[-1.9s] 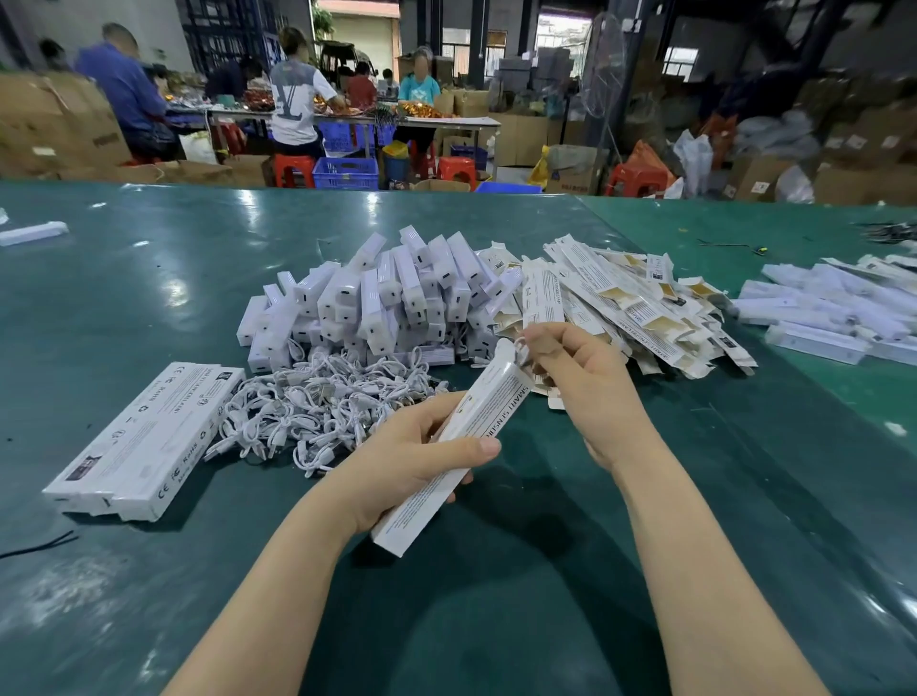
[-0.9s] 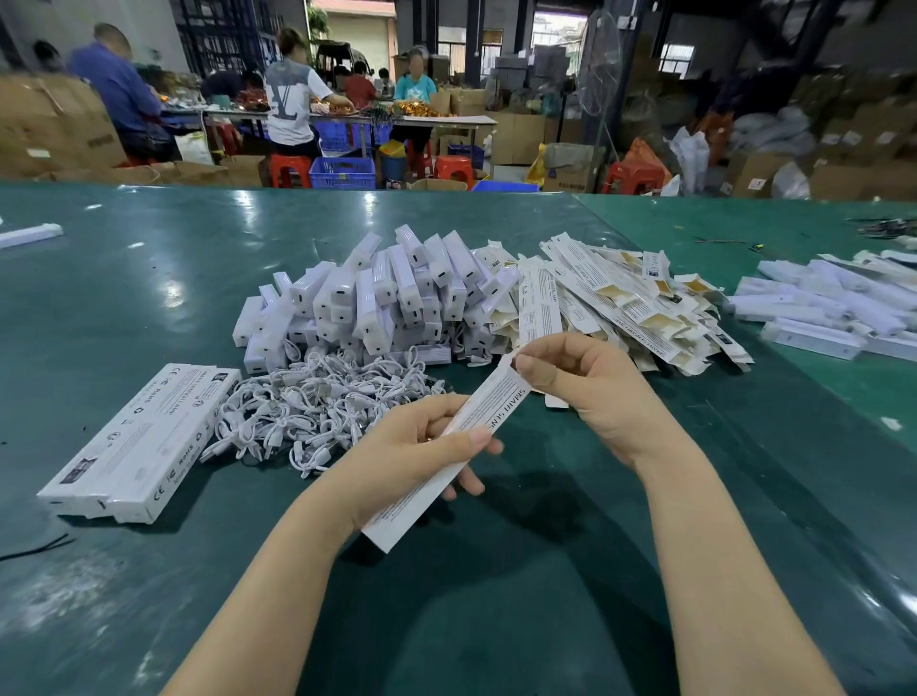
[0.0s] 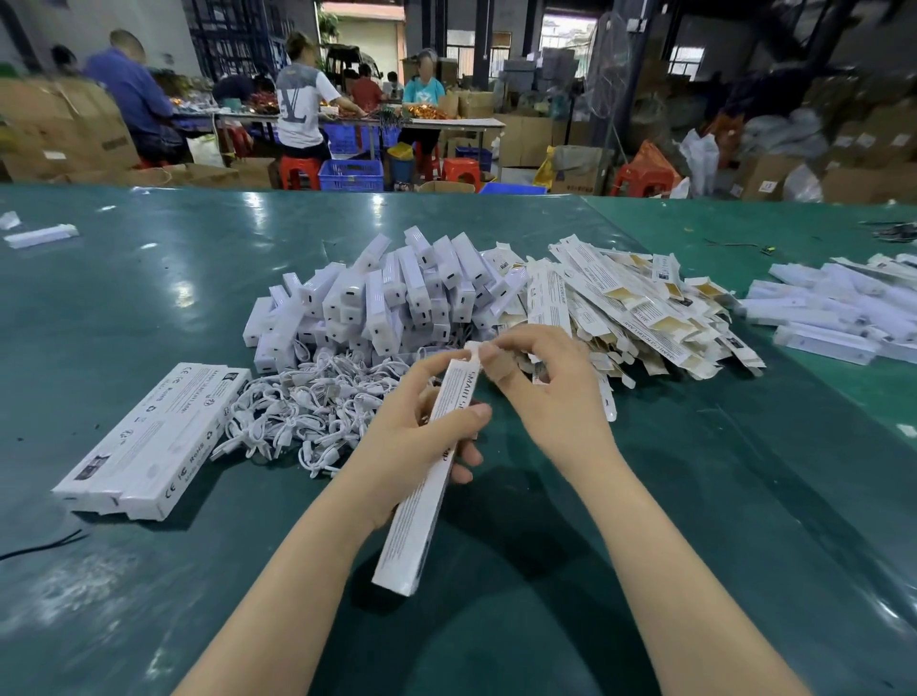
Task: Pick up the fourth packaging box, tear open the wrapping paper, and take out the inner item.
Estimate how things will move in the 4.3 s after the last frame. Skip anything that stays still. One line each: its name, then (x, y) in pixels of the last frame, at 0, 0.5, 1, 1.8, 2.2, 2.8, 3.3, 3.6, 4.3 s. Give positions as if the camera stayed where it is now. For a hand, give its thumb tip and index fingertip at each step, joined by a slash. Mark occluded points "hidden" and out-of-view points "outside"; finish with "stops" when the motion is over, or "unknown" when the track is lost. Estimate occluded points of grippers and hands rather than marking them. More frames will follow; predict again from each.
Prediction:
long white printed carton: (430, 474) (431, 479) (434, 477) (423, 489) (428, 489) (435, 481) (460, 454) (448, 449) (202, 372)
left hand: (487, 414)/(481, 361) (482, 410)/(468, 360) (493, 412)/(454, 363) (491, 419)/(477, 363) (497, 425)/(466, 376) (491, 404)/(456, 373) (473, 381)/(496, 410) (455, 370)/(487, 409) (241, 360)/(223, 359)
right hand: (479, 342)/(481, 345) (459, 362)/(459, 374) (468, 350)/(461, 354) (456, 370)/(453, 370) (471, 377)/(465, 380) (479, 363)/(464, 357) (494, 346)/(485, 357) (476, 351)/(477, 352) (453, 383)/(451, 369)

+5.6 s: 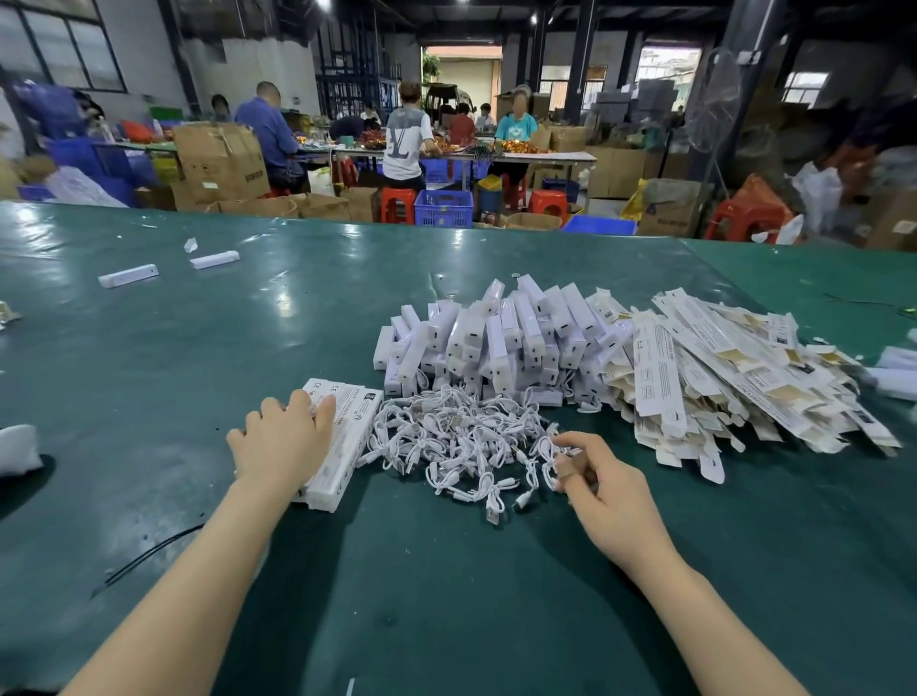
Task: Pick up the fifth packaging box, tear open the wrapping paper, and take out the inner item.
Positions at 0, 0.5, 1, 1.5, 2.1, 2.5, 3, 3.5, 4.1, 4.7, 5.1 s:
long white printed carton: (656, 370) (656, 370) (656, 370) (710, 358) (556, 522) (567, 508) (562, 541) (565, 548) (561, 554) (558, 551) (575, 454)
left hand: (319, 399)/(300, 418) (369, 424)/(328, 396) (539, 430)/(540, 390) (560, 451)/(565, 415) (593, 422)/(656, 477) (603, 440)/(602, 441) (580, 449)/(591, 425) (598, 459)/(610, 453) (591, 460)/(582, 429) (589, 445)/(577, 429) (613, 469)/(607, 431)
right hand: (557, 462)/(546, 447) (570, 458)/(560, 446) (646, 443)/(673, 389) (763, 407)/(751, 409) (627, 430)/(618, 437) (589, 417)/(610, 391) (586, 427)/(572, 428) (599, 424)/(581, 416) (596, 437)/(583, 441) (583, 431)/(575, 431) (645, 424)/(628, 420)

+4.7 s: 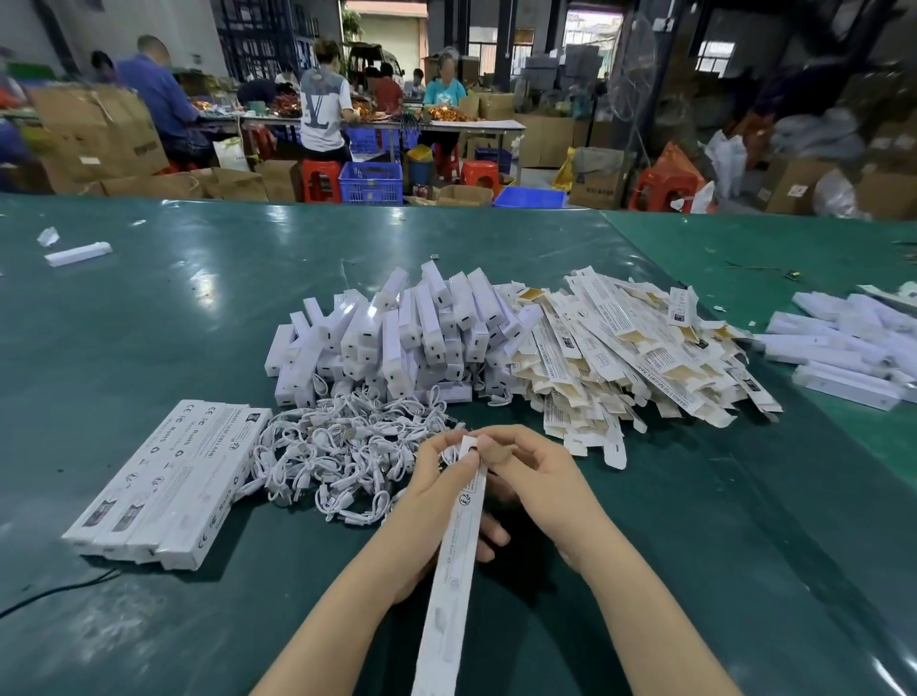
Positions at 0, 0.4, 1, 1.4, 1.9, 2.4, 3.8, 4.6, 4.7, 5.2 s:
long white printed carton: (453, 570) (474, 460) (432, 423) (437, 422) (413, 432) (432, 449) (479, 526) (403, 447) (419, 456) (417, 465)
white plastic light bar: hidden hidden (483, 300) (483, 299) (487, 356) (453, 489) (591, 419) hidden hidden hidden
coiled white USB cable: hidden hidden hidden hidden hidden hidden (463, 467) (465, 471) (468, 470) (498, 434)
left hand: (484, 452)/(474, 433) (502, 481)/(502, 434) (462, 471)/(449, 417) (461, 442)/(457, 430) (455, 442)/(459, 414) (464, 471)/(487, 453) (502, 500)/(520, 502) (413, 420)/(445, 416) (431, 428)/(456, 421) (438, 431)/(451, 424)
right hand: (475, 438)/(466, 439) (545, 419)/(528, 416) (519, 367)/(521, 359) (508, 318)/(519, 317) (514, 397)/(529, 372) (506, 425)/(495, 399) (616, 388)/(626, 378) (453, 485)/(467, 452) (454, 485)/(464, 449) (507, 430)/(509, 438)

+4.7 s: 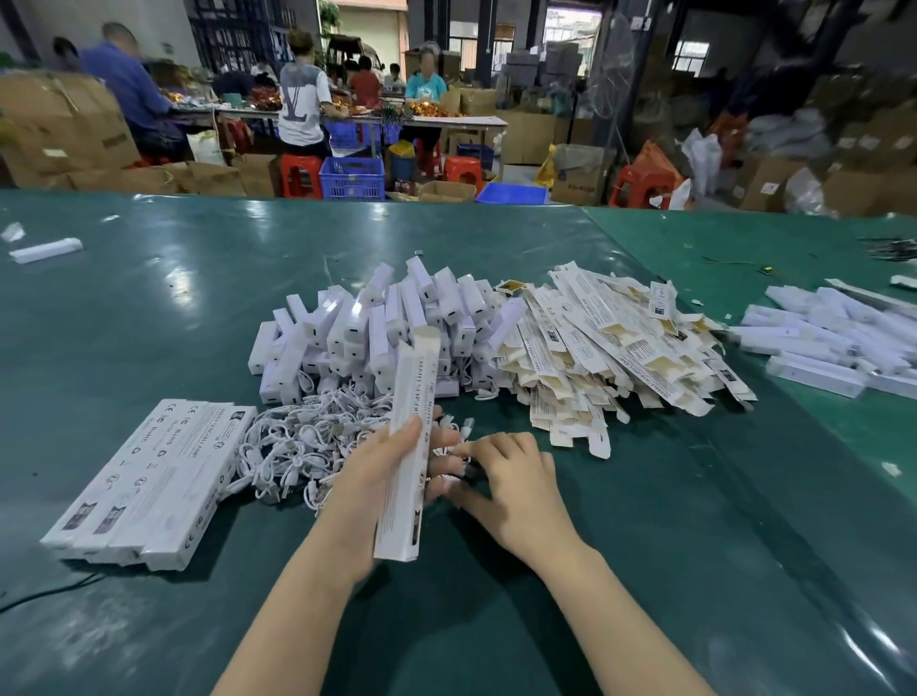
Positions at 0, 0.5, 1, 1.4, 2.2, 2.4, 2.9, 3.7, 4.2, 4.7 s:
long white printed carton: (408, 449) (406, 458) (434, 463) (447, 482) (467, 515) (466, 515) (468, 513) (464, 513) (450, 552) (442, 556)
coiled white USB cable: (457, 462) (486, 426) (479, 429) (549, 398) (541, 441) (541, 438) (528, 416) hidden hidden hidden
left hand: (420, 422)/(444, 415) (428, 424)/(439, 417) (464, 441)/(460, 416) (472, 469)/(483, 446) (504, 509)/(520, 485) (502, 509)/(519, 480) (502, 493)/(519, 458) (492, 476)/(476, 403) (491, 472)/(481, 426) (490, 473)/(492, 448)
right hand: (443, 478)/(452, 442) (494, 422)/(497, 430) (494, 435)/(491, 437) (560, 397)/(549, 396) (540, 425)/(532, 422) (540, 420)/(543, 407) (525, 421)/(524, 406) (491, 421)/(493, 407) (474, 432)/(477, 428) (488, 424)/(471, 427)

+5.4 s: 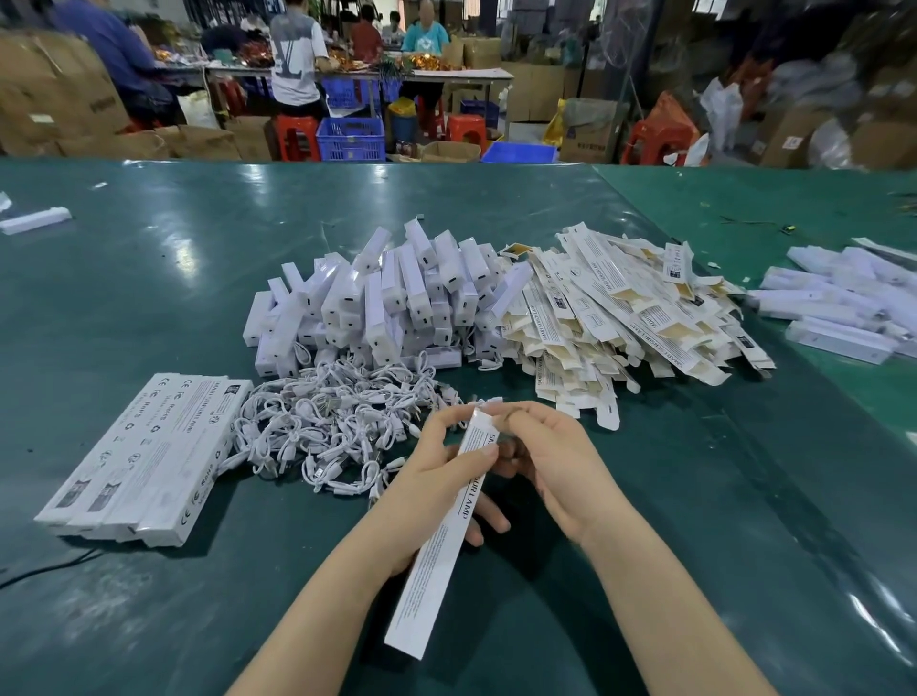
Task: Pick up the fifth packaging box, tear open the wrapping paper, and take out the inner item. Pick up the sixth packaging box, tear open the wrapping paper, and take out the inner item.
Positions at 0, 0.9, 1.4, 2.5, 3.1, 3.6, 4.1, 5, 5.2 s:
long white printed carton: (444, 534) (441, 532) (395, 459) (24, 455) (48, 459) (68, 442) (68, 446) (59, 445) (60, 441)
left hand: (495, 446)/(485, 406) (486, 439)/(470, 418) (441, 419)/(426, 378) (63, 434)/(83, 426) (133, 402)/(132, 431) (78, 407)/(96, 442) (131, 395)/(123, 392) (132, 399)/(121, 400) (95, 390)/(97, 403)
right hand: (494, 422)/(473, 418) (478, 422)/(468, 431) (479, 357)/(479, 355) (466, 404)/(463, 379) (467, 409)/(466, 384) (468, 411)/(467, 386) (466, 414)/(467, 389) stops

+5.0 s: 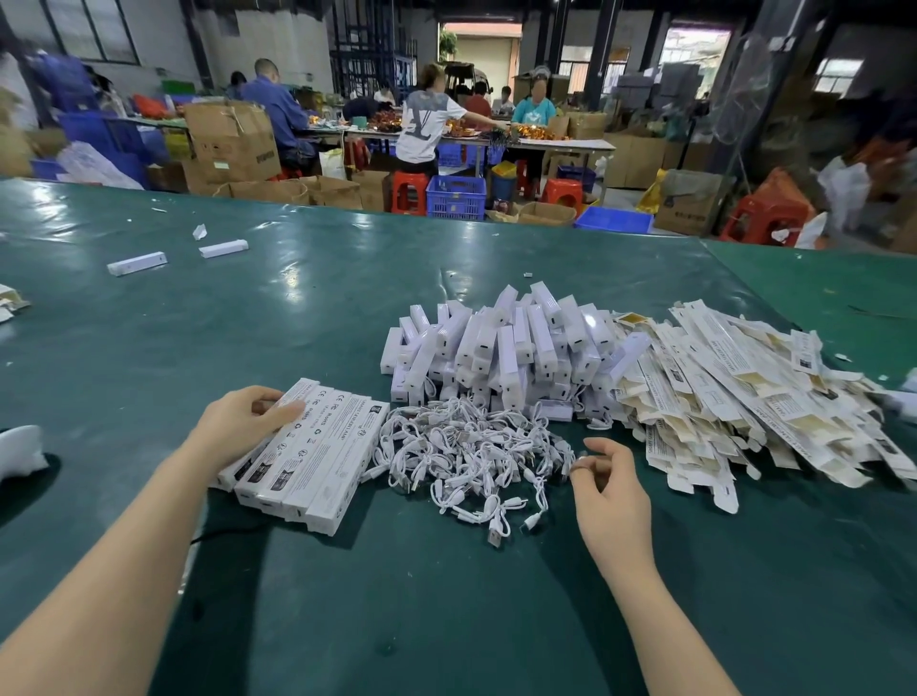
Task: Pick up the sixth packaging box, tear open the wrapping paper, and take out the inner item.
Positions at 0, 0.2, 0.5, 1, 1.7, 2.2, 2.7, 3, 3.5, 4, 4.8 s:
long white printed carton: (279, 438) (279, 438) (279, 438) (279, 438) (279, 438) (279, 438) (279, 438) (279, 438) (239, 432) (240, 436) (283, 438)
long white printed carton: (262, 431) (259, 427) (269, 429) (250, 425) (250, 425) (250, 425) (250, 425) (250, 425) (228, 419) (226, 422) (264, 434)
long white printed carton: (351, 464) (351, 464) (351, 464) (339, 460) (339, 455) (384, 375) (356, 439) (356, 439) (356, 439) (315, 442) (362, 444)
long white printed carton: (327, 455) (327, 455) (327, 455) (327, 455) (327, 455) (327, 455) (310, 448) (308, 447) (289, 439) (290, 438) (339, 440)
long white printed carton: (304, 446) (304, 446) (304, 446) (304, 446) (304, 446) (304, 446) (304, 446) (304, 446) (260, 435) (264, 438) (312, 439)
left hand: (302, 402)/(292, 402) (277, 390)/(273, 401) (275, 396)/(272, 426) (374, 425)/(351, 416) (366, 427)/(347, 412) (382, 390)/(410, 374) (324, 445)/(311, 419) (321, 439)/(305, 421) (342, 402)/(318, 421) (310, 392)/(269, 376) (316, 402)/(270, 417)
right hand: (577, 466)/(581, 442) (577, 466)/(580, 440) (576, 465)/(578, 441) (574, 465)/(576, 441) (570, 466)/(571, 443) (570, 467)/(571, 444) (567, 468)/(569, 444) stops

